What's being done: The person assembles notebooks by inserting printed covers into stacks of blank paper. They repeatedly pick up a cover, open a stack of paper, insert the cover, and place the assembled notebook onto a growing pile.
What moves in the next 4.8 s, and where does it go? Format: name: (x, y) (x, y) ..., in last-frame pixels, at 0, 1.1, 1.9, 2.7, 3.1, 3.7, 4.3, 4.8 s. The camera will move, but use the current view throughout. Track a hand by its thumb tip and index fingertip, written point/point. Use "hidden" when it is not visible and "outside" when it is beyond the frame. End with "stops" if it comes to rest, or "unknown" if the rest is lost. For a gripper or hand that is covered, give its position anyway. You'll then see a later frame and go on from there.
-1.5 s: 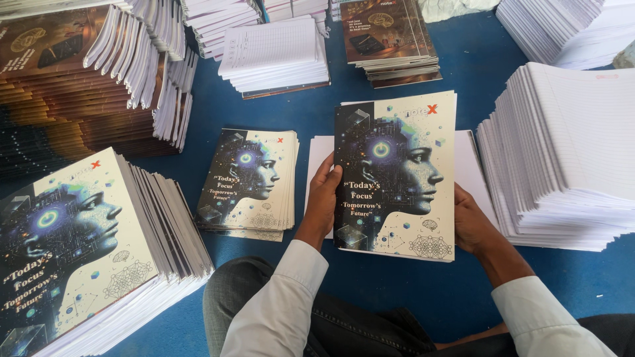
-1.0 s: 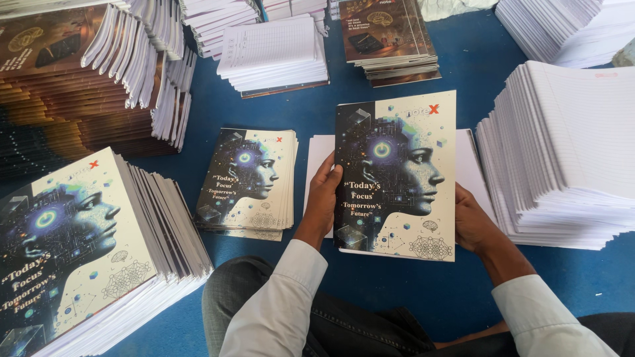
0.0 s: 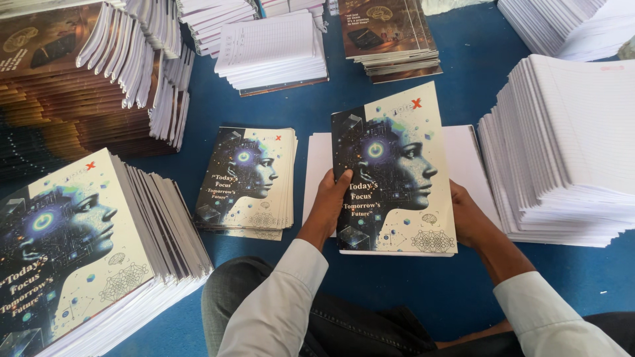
notebook with printed face cover: (393, 173) (390, 165) (135, 197) (75, 253) (71, 254) (58, 260) stops
folded white index sheet: (401, 181) (401, 181) (401, 181) (401, 181) (401, 181) (388, 182) stops
left hand: (351, 172)/(353, 172) (346, 182)/(347, 176) (89, 250)/(93, 228) (26, 298)/(19, 309) (56, 264)/(0, 260) (305, 192)/(300, 189) (341, 204)/(330, 215) (330, 197)/(336, 199)
right hand: (423, 200)/(415, 181) (430, 188)/(430, 165) (417, 206)/(414, 209) (408, 219)/(408, 218) (379, 249)/(377, 223) (385, 231)/(378, 209) (394, 217)/(394, 196) (380, 228)/(384, 207)

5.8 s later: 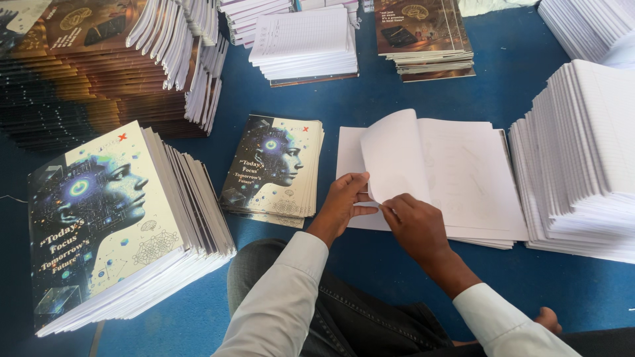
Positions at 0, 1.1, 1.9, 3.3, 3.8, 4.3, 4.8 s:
folded white index sheet: (422, 169) (414, 179) (416, 182) (417, 181) (413, 178) (411, 173) (433, 178)
bundle of ruled pages: (614, 129) (614, 129) outside (612, 143) (482, 151) (460, 163) (452, 170)
left hand: (367, 173)/(371, 180) (361, 188)/(353, 166) (355, 191)/(345, 166) (355, 184)/(344, 161) (358, 182)/(351, 158) (394, 173)/(401, 151) (401, 189)/(396, 181)
right hand: (382, 208)/(388, 206) (426, 175)/(429, 172) (584, 153)/(615, 141) (596, 159)/(614, 156) (515, 170)/(520, 159) (486, 180)/(491, 169) (478, 189)/(477, 178)

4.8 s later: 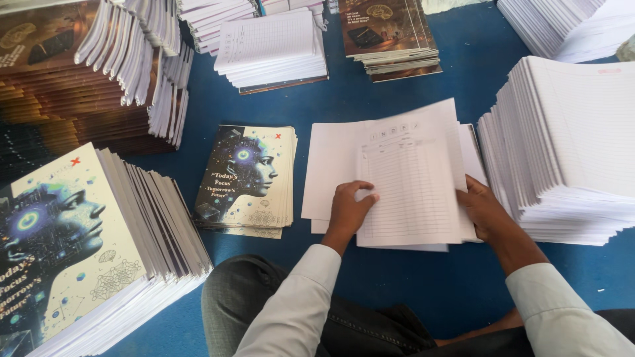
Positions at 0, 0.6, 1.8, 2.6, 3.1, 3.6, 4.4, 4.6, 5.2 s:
bundle of ruled pages: (422, 173) (405, 170) (398, 169) hidden hidden hidden hidden hidden hidden
printed face notebook cover: (243, 176) (243, 176) (243, 176) (243, 176) (243, 176) (243, 176) (245, 182) (250, 179) (266, 173)
left hand: (374, 194)/(369, 186) (347, 168)/(360, 168) (342, 165)/(357, 165) (361, 179)/(366, 172) (367, 181)/(374, 175) (361, 176)/(364, 173) (295, 227)/(267, 190) (289, 210)/(281, 199) (300, 191)/(297, 195)
right hand: (448, 190)/(447, 178) (440, 189)/(434, 174) (437, 192)/(429, 178) (434, 190)/(423, 180) (468, 164)/(430, 168) (428, 194)/(424, 179) (428, 199)/(428, 182) stops

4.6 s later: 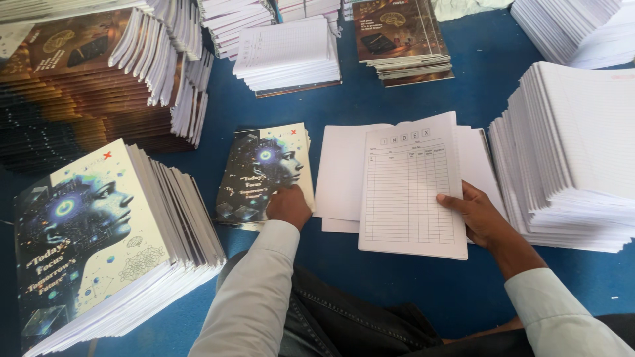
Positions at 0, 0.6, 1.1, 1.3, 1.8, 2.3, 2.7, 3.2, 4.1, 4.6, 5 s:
folded white index sheet: (411, 186) (413, 187) (414, 183) (417, 180) (409, 185) (425, 187) hidden hidden hidden hidden hidden
printed face notebook cover: (265, 174) (281, 168) (305, 169) (308, 172) (362, 164) (375, 176) (388, 168) (397, 171) stops
left hand: (302, 205)/(294, 194) (313, 187)/(310, 191) (332, 172)/(318, 190) (333, 168)/(322, 187) (388, 182)/(390, 184) (352, 187)/(328, 174) (343, 169)/(341, 165) (343, 165)/(351, 158) (356, 167)/(359, 159) (363, 170)/(364, 164) (361, 171)/(362, 169)
right hand: (439, 199)/(439, 184) (440, 197)/(442, 184) (444, 193)/(445, 181) (445, 191)/(445, 178) (428, 193)/(427, 182) (427, 195)/(427, 183) (430, 191)/(425, 176) (432, 191)/(425, 173) (432, 191)/(425, 183) (437, 189)/(430, 182) (429, 189)/(424, 173)

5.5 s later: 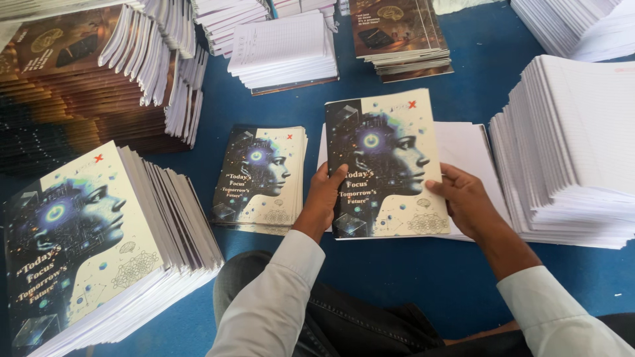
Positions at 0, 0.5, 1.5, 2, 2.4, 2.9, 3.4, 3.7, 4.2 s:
printed face notebook cover: (385, 166) (368, 157) (80, 241) (83, 239) (88, 239) (77, 243) stops
folded white index sheet: (462, 159) (462, 159) (462, 159) (462, 159) (462, 159) (462, 159) (385, 183) (381, 184) (381, 192)
left hand: (346, 166)/(349, 164) (323, 176)/(322, 161) (23, 272)/(29, 263) (31, 266)/(33, 267) (42, 272)/(3, 271) (219, 155)/(206, 147) (319, 173)/(318, 172) (322, 188)/(314, 197) (342, 189)/(339, 196)
right hand: (432, 181)/(427, 165) (434, 177)/(427, 168) (421, 201)/(419, 204) (419, 203)/(417, 205) (411, 209)/(410, 209) (391, 230)/(392, 221) (382, 222)/(378, 215) (386, 218)/(385, 213) (358, 230)/(361, 210)

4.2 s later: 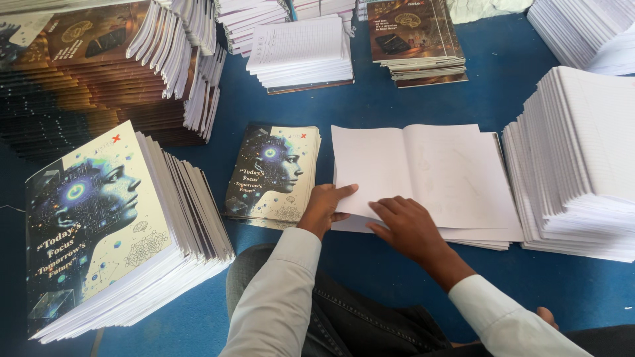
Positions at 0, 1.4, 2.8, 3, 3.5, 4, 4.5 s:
folded white index sheet: (410, 175) (411, 182) (397, 187) (399, 186) (403, 186) stops
bundle of ruled pages: (606, 133) (606, 133) (618, 146) (620, 150) (612, 146) (569, 135) (464, 168)
left hand: (353, 184)/(349, 191) (346, 186)/(347, 179) (336, 183)/(332, 179) (338, 181)/(336, 181) (350, 180)/(350, 181) (353, 178)/(355, 174) (378, 170)/(384, 170)
right hand: (369, 224)/(373, 204) (425, 168)/(434, 160) (614, 151)/outside (609, 158)/(626, 157) (621, 163)/(628, 157) (597, 156)/(608, 145) (481, 186)/(490, 167)

